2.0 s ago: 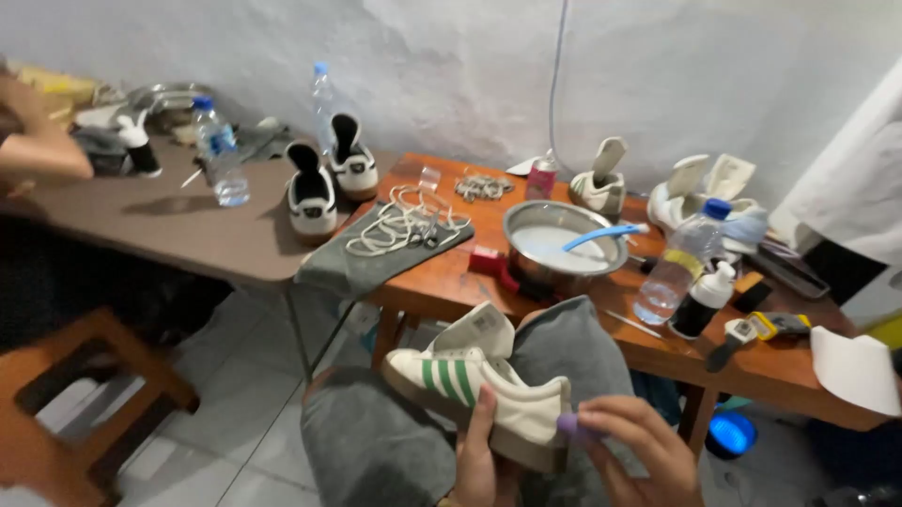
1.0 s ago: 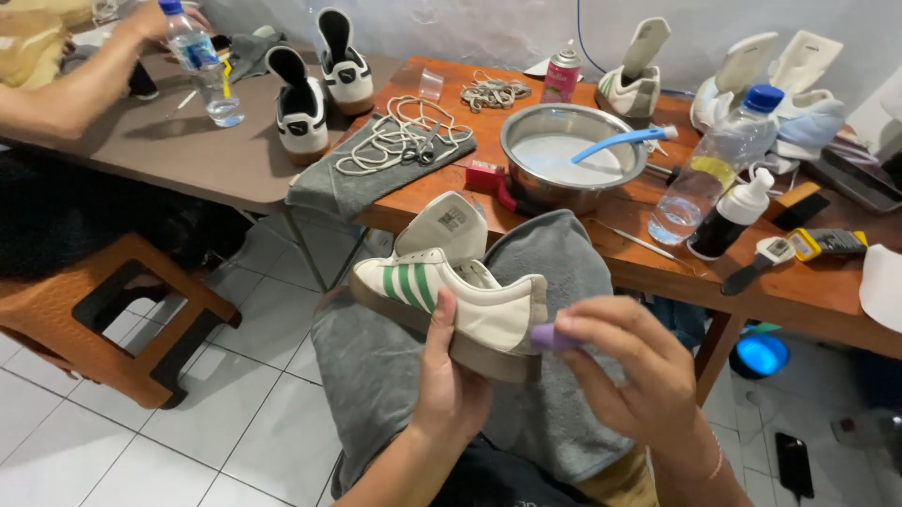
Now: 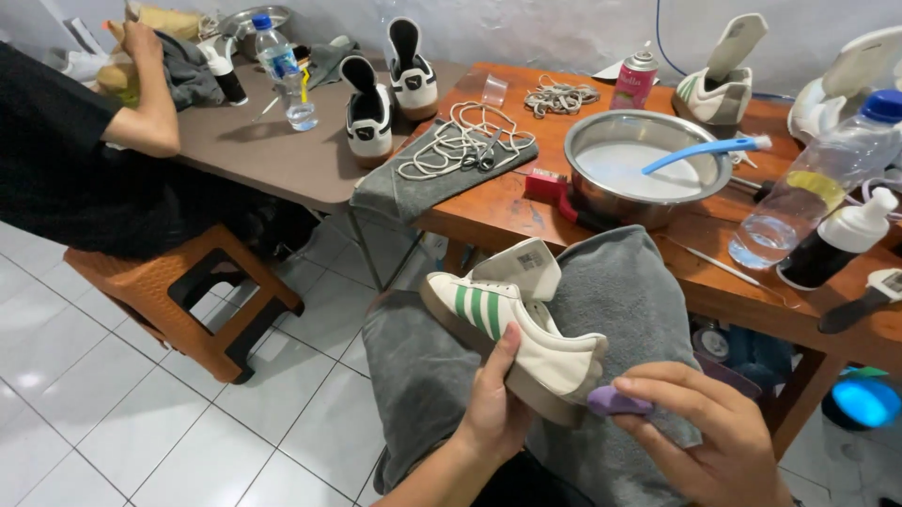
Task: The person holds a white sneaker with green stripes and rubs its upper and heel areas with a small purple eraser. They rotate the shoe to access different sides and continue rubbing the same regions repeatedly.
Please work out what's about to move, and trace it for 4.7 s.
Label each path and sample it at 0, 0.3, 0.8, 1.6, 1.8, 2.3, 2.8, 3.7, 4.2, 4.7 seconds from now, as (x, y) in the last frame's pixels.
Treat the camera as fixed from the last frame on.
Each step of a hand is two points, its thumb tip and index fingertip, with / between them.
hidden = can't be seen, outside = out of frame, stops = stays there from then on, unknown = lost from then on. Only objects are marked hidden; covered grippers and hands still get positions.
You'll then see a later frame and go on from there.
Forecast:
small purple eraser: (615, 401) (620, 409) (612, 378) (649, 338) (617, 388) (644, 348) (615, 380) (605, 367) (585, 380) (610, 377)
left hand: (511, 326)/(538, 318) (519, 329)/(557, 322) (517, 331)/(557, 330) (521, 335)/(552, 327) (520, 335)/(561, 328) (516, 336)/(548, 325) (519, 335)/(551, 325) (510, 326)/(564, 332) (511, 331)/(560, 331) (518, 332)/(552, 333)
right hand: (623, 421)/(621, 377) (625, 425)/(627, 388) (611, 393)/(615, 364) (642, 351)/(657, 326) (613, 402)/(618, 377) (638, 364)/(655, 336) (614, 393)/(618, 364) (604, 384)/(615, 358) (589, 395)/(593, 369) (611, 386)/(617, 365)

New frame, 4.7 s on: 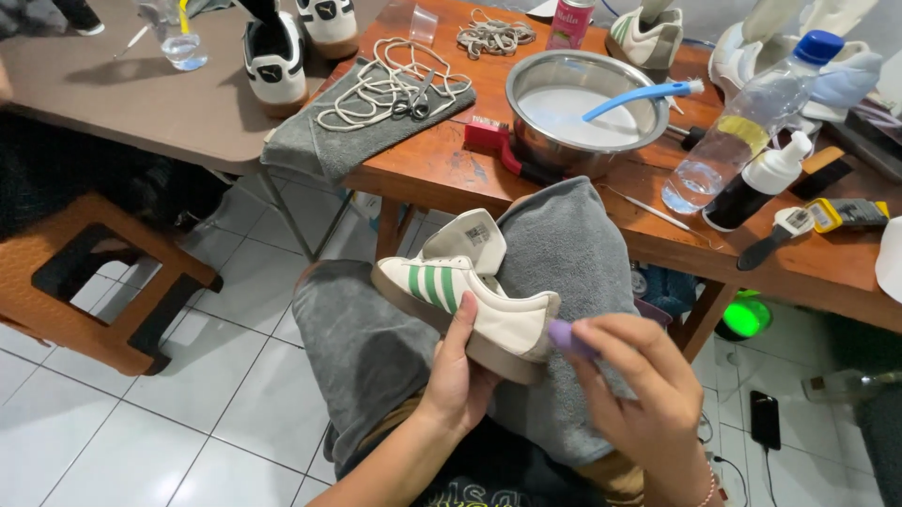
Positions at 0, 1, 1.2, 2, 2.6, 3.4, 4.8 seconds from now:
small purple eraser: (569, 338) (542, 329) (562, 318) (535, 352) (548, 347) (550, 275) (561, 289)
left hand: (467, 295)/(501, 292) (450, 287)/(509, 289) (449, 284)/(507, 292) (447, 287)/(509, 290) (446, 284)/(502, 289) (450, 286)/(507, 291) (452, 288)/(511, 293)
right hand: (570, 347)/(576, 326) (543, 336)/(554, 321) (557, 330)/(578, 311) (544, 367)/(548, 341) (547, 361)/(558, 336) (549, 288)/(559, 258) (563, 299)/(570, 269)

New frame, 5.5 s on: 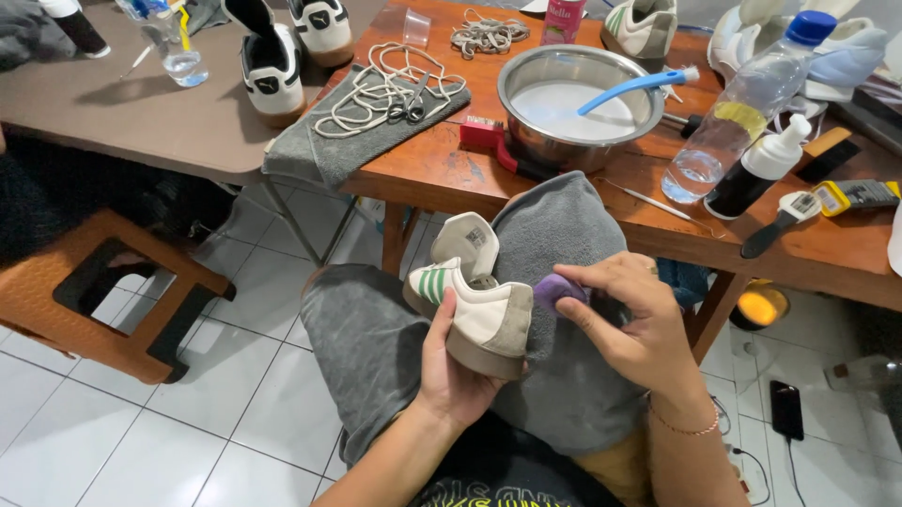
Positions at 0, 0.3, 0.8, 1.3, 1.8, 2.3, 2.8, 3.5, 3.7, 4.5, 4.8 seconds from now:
white sneaker with green stripes: (469, 306) (470, 307) (468, 308) (472, 311) (468, 309) (470, 310) (461, 302) (430, 299) (446, 300) (426, 293) (434, 294)
small purple eraser: (558, 292) (547, 289) (554, 301) (565, 265) (552, 311) (553, 321) (592, 268) (592, 274) (600, 277) (622, 302) (621, 294)
left hand: (452, 288)/(511, 291) (453, 288)/(512, 288) (451, 290)/(509, 288) (460, 295)/(501, 283) (458, 294)/(509, 287) (463, 294)/(509, 288) (432, 285)/(496, 289) (406, 305)/(462, 274) (425, 300)/(472, 275) (422, 286)/(448, 259) (430, 284)/(457, 265)
right hand: (557, 305)/(556, 273) (549, 302)/(551, 268) (553, 317)/(552, 277) (560, 275)/(562, 247) (550, 327)/(547, 288) (549, 332)/(549, 299) (591, 274)/(603, 254) (585, 281)/(597, 259) (596, 286)/(607, 259) (627, 319)/(661, 252) (612, 335)/(639, 267)

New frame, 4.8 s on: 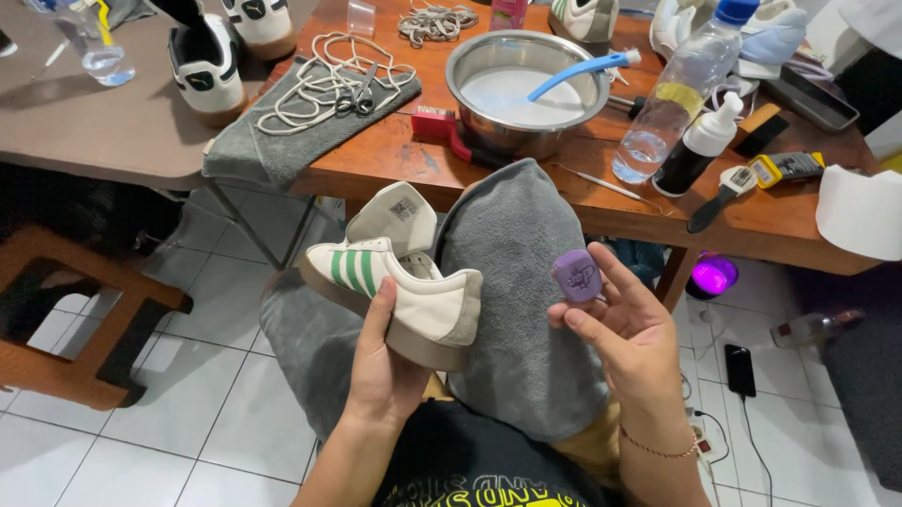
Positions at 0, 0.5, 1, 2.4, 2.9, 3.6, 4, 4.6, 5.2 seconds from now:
white sneaker with green stripes: (392, 290) (410, 297) (427, 302) (442, 313) (450, 311) stops
small purple eraser: (576, 276) (584, 275) (591, 270) (563, 313) (561, 361) (570, 326) (571, 324) (557, 330) (569, 349)
left hand: (385, 280)/(415, 259) (408, 287)/(438, 273) (417, 289)/(455, 277) (448, 306)/(471, 293) (452, 306)/(478, 296) (452, 306)/(471, 293) stops
right hand: (570, 318)/(593, 249) (563, 314)/(590, 248) (581, 285)/(596, 248) (546, 328)/(548, 316) (542, 376)/(542, 365) (549, 333)/(545, 324) (553, 327)/(548, 319) (540, 341)/(536, 331) (549, 358)/(549, 347)

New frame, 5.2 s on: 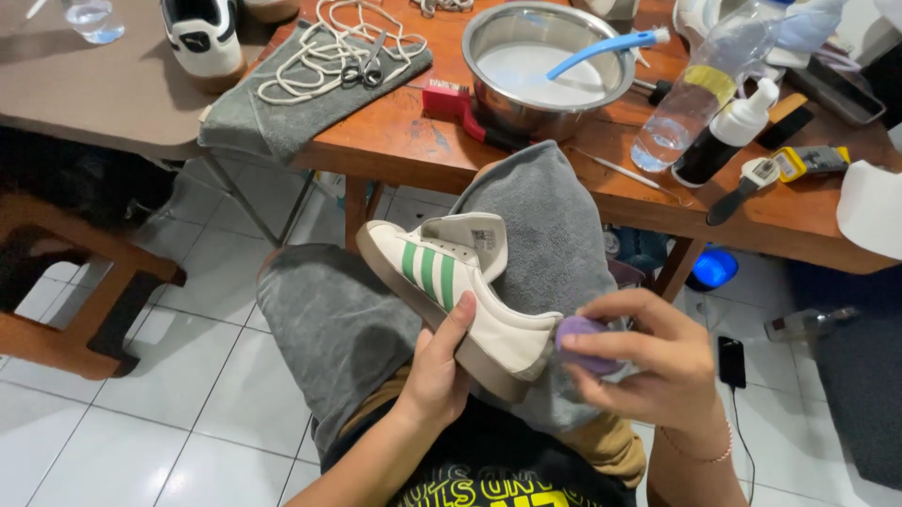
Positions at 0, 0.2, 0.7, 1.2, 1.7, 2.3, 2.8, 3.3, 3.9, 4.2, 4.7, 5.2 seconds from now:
small purple eraser: (588, 345) (591, 310) (600, 315) (560, 372) (584, 330) (551, 388) (567, 368) (588, 369) (579, 336) (569, 356) (585, 308) (591, 332)
right hand: (565, 353)/(568, 342) (568, 318)/(570, 309) (575, 324)/(580, 310) (537, 387)/(532, 371) (560, 344)/(564, 320) (533, 407)/(529, 385) (547, 381)/(545, 359) (566, 376)/(580, 358) (553, 349)/(562, 329) (550, 371)/(549, 358) (562, 319)/(567, 299) (564, 344)/(569, 330)

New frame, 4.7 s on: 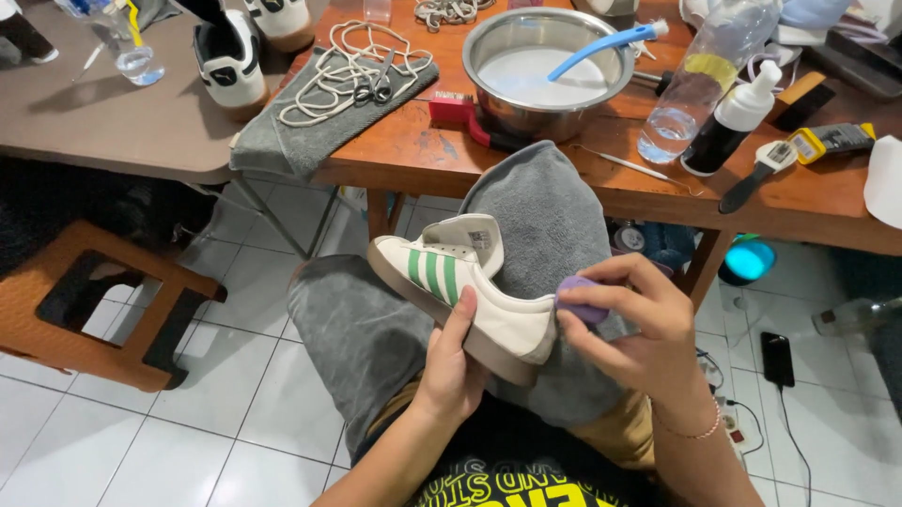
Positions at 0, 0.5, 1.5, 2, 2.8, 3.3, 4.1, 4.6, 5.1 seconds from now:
small purple eraser: (582, 300) (587, 323) (552, 268) (538, 324) (528, 347) (512, 329) (522, 294) (520, 327) (517, 321)
left hand: (467, 291)/(482, 272) (468, 290)/(491, 278) (441, 274)/(490, 275) (439, 274)/(488, 274) (434, 276)/(485, 275) (431, 275)/(490, 271) (429, 265)/(486, 284) stops
right hand: (560, 312)/(564, 293) (563, 336)/(564, 322) (535, 272)/(540, 267) (517, 335)/(520, 329) (513, 364)/(511, 351) (501, 350)/(497, 339) (505, 307)/(504, 308) (506, 344)/(507, 342) (501, 336)/(499, 333)

